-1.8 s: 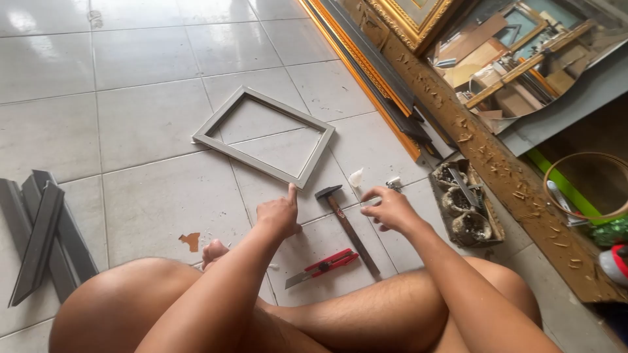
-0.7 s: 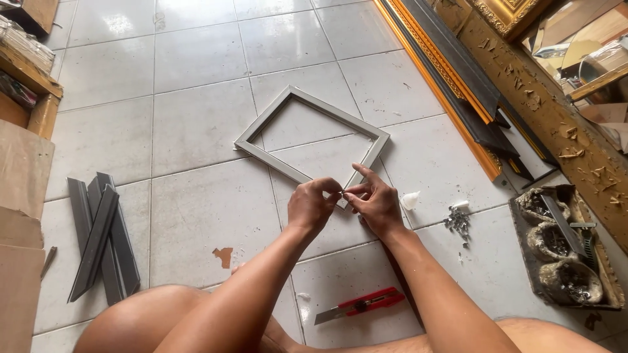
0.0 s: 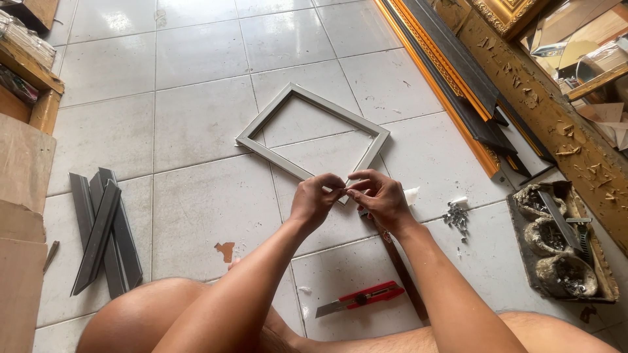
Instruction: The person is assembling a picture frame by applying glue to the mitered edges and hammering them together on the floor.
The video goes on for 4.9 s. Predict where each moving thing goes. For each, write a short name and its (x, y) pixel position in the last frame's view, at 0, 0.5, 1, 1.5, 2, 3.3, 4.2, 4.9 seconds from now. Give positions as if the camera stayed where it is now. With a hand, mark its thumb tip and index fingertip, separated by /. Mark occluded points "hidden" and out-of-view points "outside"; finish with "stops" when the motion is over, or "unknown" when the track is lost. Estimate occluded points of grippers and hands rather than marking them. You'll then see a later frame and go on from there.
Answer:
wooden-handled hammer: (394, 255) (394, 255) (394, 255) (394, 255) (394, 261) (368, 251) (365, 254) (360, 255)
small metal nail: (345, 189) (343, 191) (344, 196) (344, 198) (339, 210) stops
left hand: (343, 191)/(346, 186) (334, 195)/(338, 189) (324, 207)/(330, 201) (321, 209)/(330, 200) (329, 234)/(330, 210) (338, 247)/(343, 208) stops
right hand: (348, 193)/(348, 178) (346, 191)/(344, 190) (345, 196)/(343, 194) (346, 194)/(344, 190) (381, 255)/(397, 233) (360, 229)/(347, 200) (361, 231)/(349, 200) (362, 219)/(356, 183)

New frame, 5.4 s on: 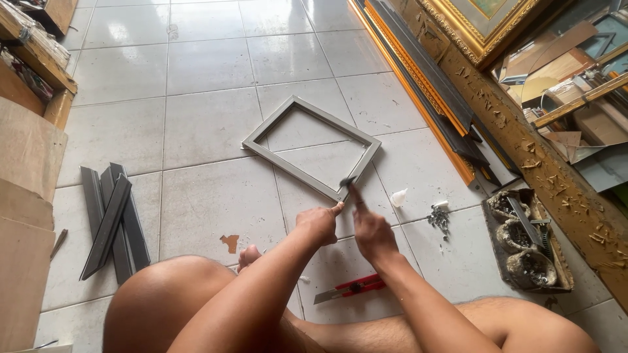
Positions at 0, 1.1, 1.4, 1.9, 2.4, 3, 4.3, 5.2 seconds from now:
light gray picture frame: (313, 146) (306, 154) (302, 155) (308, 144) (330, 147) stops
wooden-handled hammer: (367, 220) (391, 240) (387, 220) stops
small metal nail: hidden hidden hidden hidden hidden hidden (435, 221) (361, 217)
left hand: (335, 240)/(340, 206) (341, 215)/(336, 189) (321, 202)/(316, 181) (298, 182)/(302, 179) (310, 173)/(289, 174) (329, 173)/(315, 178) (333, 253)/(330, 223) (325, 261)/(330, 197)
right hand: (358, 211)/(349, 180) (376, 236)/(386, 218) (335, 219)/(355, 201) (321, 214)/(322, 227) (347, 189)/(342, 200) (344, 184)/(337, 193) (437, 226)/(440, 225) (364, 223)/(359, 216)

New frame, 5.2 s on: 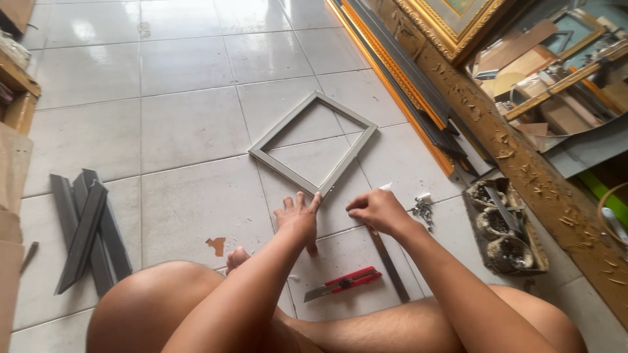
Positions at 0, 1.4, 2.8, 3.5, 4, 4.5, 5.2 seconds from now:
wooden-handled hammer: (383, 253) (383, 253) (350, 213) (350, 214) (351, 214) (350, 212) (353, 202)
small metal nail: (347, 211) (323, 187) (321, 192) stops
left hand: (314, 257)/(317, 192) (308, 234)/(324, 195) (310, 257)/(320, 198) (310, 231)/(325, 199) (310, 230)/(325, 200) (310, 230)/(325, 199) (311, 236)/(324, 201)
right hand: (351, 216)/(346, 210) (325, 186)/(321, 184) (345, 210)/(340, 187) (345, 211)/(334, 185) (347, 211)/(335, 184) (346, 210)/(337, 181) (349, 204)/(344, 176)

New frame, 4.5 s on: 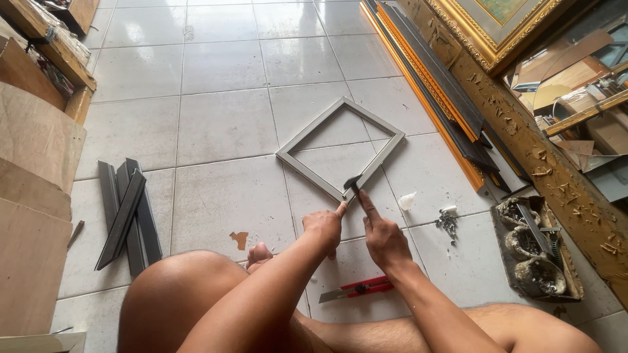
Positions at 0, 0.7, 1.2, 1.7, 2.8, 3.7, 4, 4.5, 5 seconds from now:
wooden-handled hammer: (373, 220) (376, 210) (377, 208) (375, 211) (396, 248) stops
small metal nail: hidden hidden hidden hidden hidden (440, 225) (397, 230) (362, 187) (350, 189)
left hand: (331, 234)/(348, 205) (331, 240)/(347, 206) (332, 239)/(348, 205) (332, 250)/(346, 206) (335, 255)/(345, 209) (335, 252)/(346, 210) (333, 254)/(346, 211) (335, 240)/(348, 205) (343, 243)/(347, 210)
right hand: (369, 217)/(361, 188) (372, 212)/(369, 183) (372, 210)/(368, 181) (372, 211)/(367, 182) (398, 243)/(394, 239) (440, 233)/(441, 233) (405, 238)/(403, 229) (362, 186)/(362, 184) (355, 189)/(352, 188)

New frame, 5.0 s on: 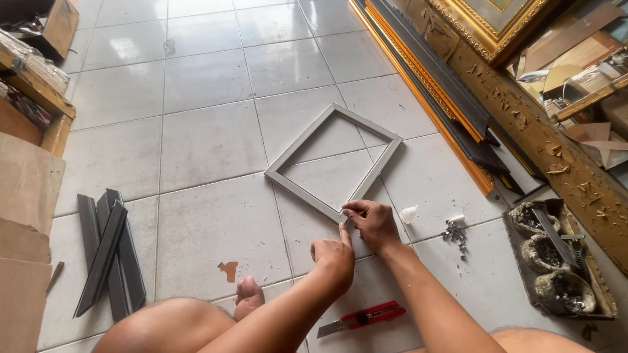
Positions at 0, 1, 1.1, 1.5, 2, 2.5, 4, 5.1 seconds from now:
small metal nail: (342, 210) (346, 201) (347, 201) (348, 198) (352, 200) (353, 203) (350, 203) (341, 222)
left hand: (340, 270)/(342, 231) (341, 209)/(345, 198) (343, 205)/(348, 197) (346, 201)/(350, 194) (352, 204)/(354, 195) (357, 207)/(357, 199) (351, 204)/(352, 198) (336, 266)/(340, 253)
right hand: (348, 210)/(344, 209) (348, 203)/(356, 179) (349, 203)/(357, 178) (351, 200)/(358, 176) (350, 201)/(353, 182) (355, 198)/(350, 188) (350, 202)/(353, 198) (347, 217)/(338, 193)

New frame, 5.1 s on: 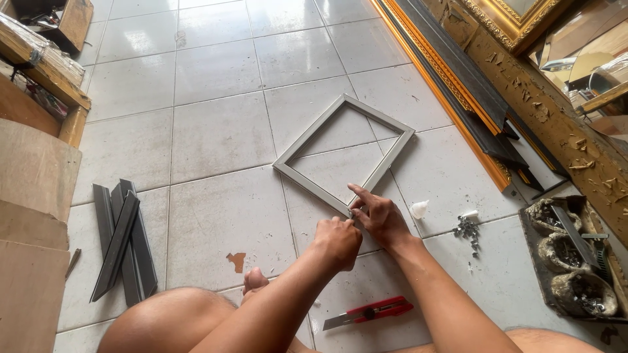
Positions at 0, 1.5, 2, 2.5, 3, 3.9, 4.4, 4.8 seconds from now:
wooden-handled hammer: hidden (388, 251) (370, 269) (372, 256) (369, 259) (371, 258) (371, 260) (370, 263)
left hand: (345, 259)/(349, 246) (342, 272)/(350, 255) stops
right hand: (356, 210)/(348, 185) (392, 242)/(394, 223) (372, 245)/(359, 214) (374, 234)/(367, 200) (371, 237)/(366, 202) (372, 237)/(366, 201) (370, 240)/(363, 204) (370, 242)/(360, 204)

